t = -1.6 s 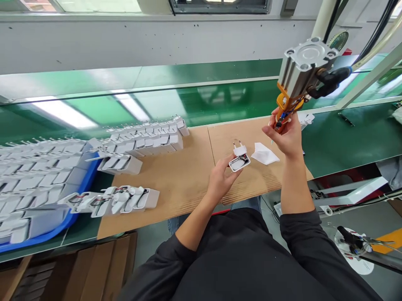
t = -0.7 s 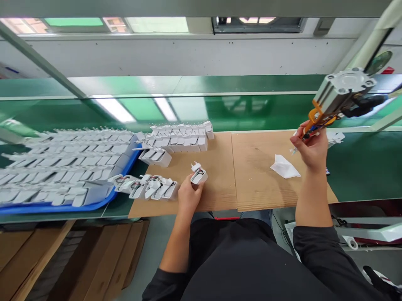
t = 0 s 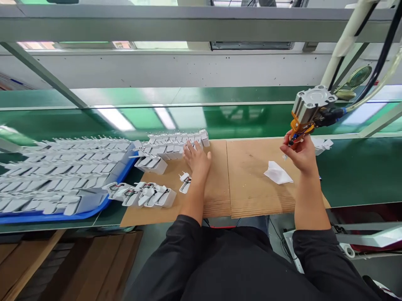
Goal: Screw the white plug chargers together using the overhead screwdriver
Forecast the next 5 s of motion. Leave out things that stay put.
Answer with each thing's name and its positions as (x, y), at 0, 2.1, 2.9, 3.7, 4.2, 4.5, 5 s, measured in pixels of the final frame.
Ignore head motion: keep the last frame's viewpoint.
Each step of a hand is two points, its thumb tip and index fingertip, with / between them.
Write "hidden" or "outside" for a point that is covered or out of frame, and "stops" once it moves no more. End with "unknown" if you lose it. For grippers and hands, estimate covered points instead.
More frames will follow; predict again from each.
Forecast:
overhead screwdriver with silver and orange body: (308, 113) (241, 115) (260, 101) (258, 96) (259, 92) (259, 92) (259, 89)
white plug charger: hidden hidden (189, 144) (208, 153) (215, 156) (217, 158) (228, 156)
right hand: (278, 147)/(288, 136) (233, 122)/(239, 114) (238, 123)/(246, 114) (237, 123)/(243, 115) (235, 124)/(241, 116) (235, 126)/(242, 117) (222, 139)/(232, 126)

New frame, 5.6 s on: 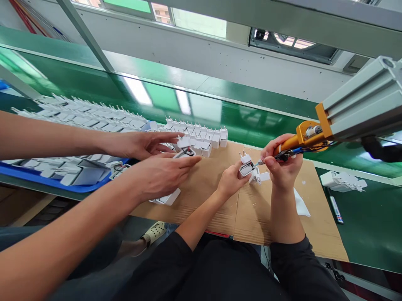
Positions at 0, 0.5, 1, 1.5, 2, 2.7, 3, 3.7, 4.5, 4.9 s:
overhead screwdriver with silver and orange body: (342, 115) (343, 114) (342, 115) (342, 115) (342, 115) (341, 115) (340, 115) (341, 115) (340, 116) (334, 119)
white plug charger: (246, 168) (247, 168) (247, 168) (246, 168) (247, 169) (246, 168) (247, 169) (247, 169) (242, 168) (225, 176)
left hand: (250, 175)/(248, 162) (251, 176)/(249, 163) (251, 175)/(249, 163) (252, 175)/(248, 163) (254, 176)/(249, 163) (254, 175)/(249, 162) (254, 176)/(249, 162) (254, 176)/(249, 163) (247, 175)/(245, 163) (230, 181)/(229, 173)

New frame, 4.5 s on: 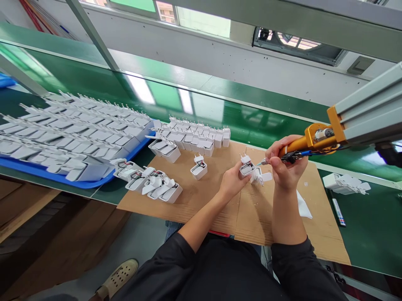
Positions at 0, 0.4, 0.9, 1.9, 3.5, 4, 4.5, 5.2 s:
overhead screwdriver with silver and orange body: (349, 119) (342, 122) (342, 121) (324, 135) (288, 141) (341, 124) (345, 122) (358, 130)
white plug charger: (199, 170) (199, 170) (199, 170) (199, 170) (214, 167) (229, 180) (229, 185) (233, 186)
white plug charger: (246, 169) (229, 176) (231, 180) (232, 181) hidden (185, 195) stops
left hand: (249, 176)/(248, 164) (232, 181)/(231, 173) (235, 183)/(234, 172) (233, 186)/(232, 173) (213, 169)/(215, 155) (230, 187)/(232, 171) (230, 189)/(234, 171) (235, 189)/(232, 178)
right hand: (269, 159)/(281, 145) (269, 159)/(281, 145) (269, 159)/(281, 143) (269, 157)/(281, 143) (275, 151)/(291, 135) (264, 178)/(278, 150) (269, 183)/(275, 151) (261, 189)/(273, 161)

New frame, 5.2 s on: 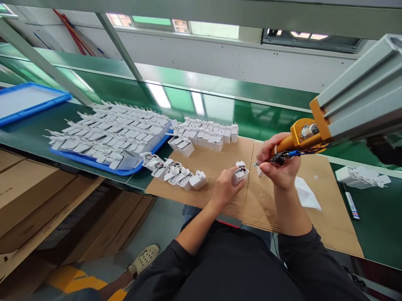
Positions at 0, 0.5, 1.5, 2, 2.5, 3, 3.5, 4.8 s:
overhead screwdriver with silver and orange body: (339, 107) (340, 111) (341, 109) (331, 108) (335, 103) (342, 104) (345, 103) (358, 150)
white plug charger: (240, 175) (247, 171) (246, 169) (227, 181) (208, 181) stops
left hand: (242, 179)/(239, 169) (248, 176)/(247, 165) (248, 175)/(247, 164) (226, 188)/(225, 180) (209, 188)/(205, 179) (266, 178)/(268, 158) (260, 183)/(264, 168) unknown
right hand: (259, 166)/(271, 143) (259, 166)/(271, 144) (259, 165)/(269, 145) (267, 165)/(274, 141) (276, 163)/(277, 139) (287, 153)/(289, 137) (286, 152)/(284, 135) (350, 173)/(340, 167)

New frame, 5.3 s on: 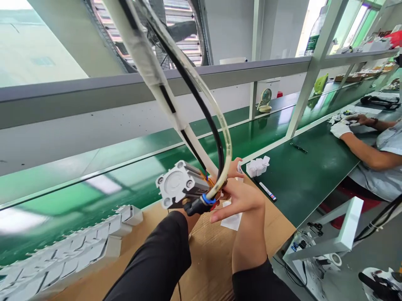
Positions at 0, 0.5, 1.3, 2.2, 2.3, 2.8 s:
overhead screwdriver with silver and orange body: (185, 188) (196, 157) (92, 186) (100, 190) stops
white plug charger: hidden (153, 254) (140, 262) (127, 271) stops
right hand: (211, 232)/(209, 204) (194, 209)/(199, 192) outside/(91, 255) outside/(84, 260) outside/(88, 258) outside/(82, 262)

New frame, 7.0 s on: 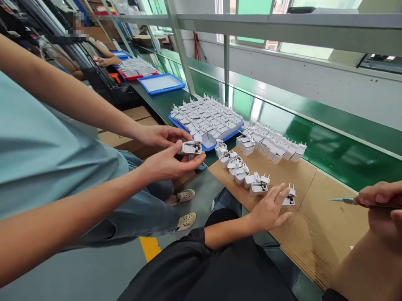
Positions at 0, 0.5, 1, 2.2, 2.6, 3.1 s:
white plug charger: (192, 147) (202, 144) hidden (329, 233) stops
left hand: (285, 207)/(295, 194) (207, 153)/(198, 143) unknown

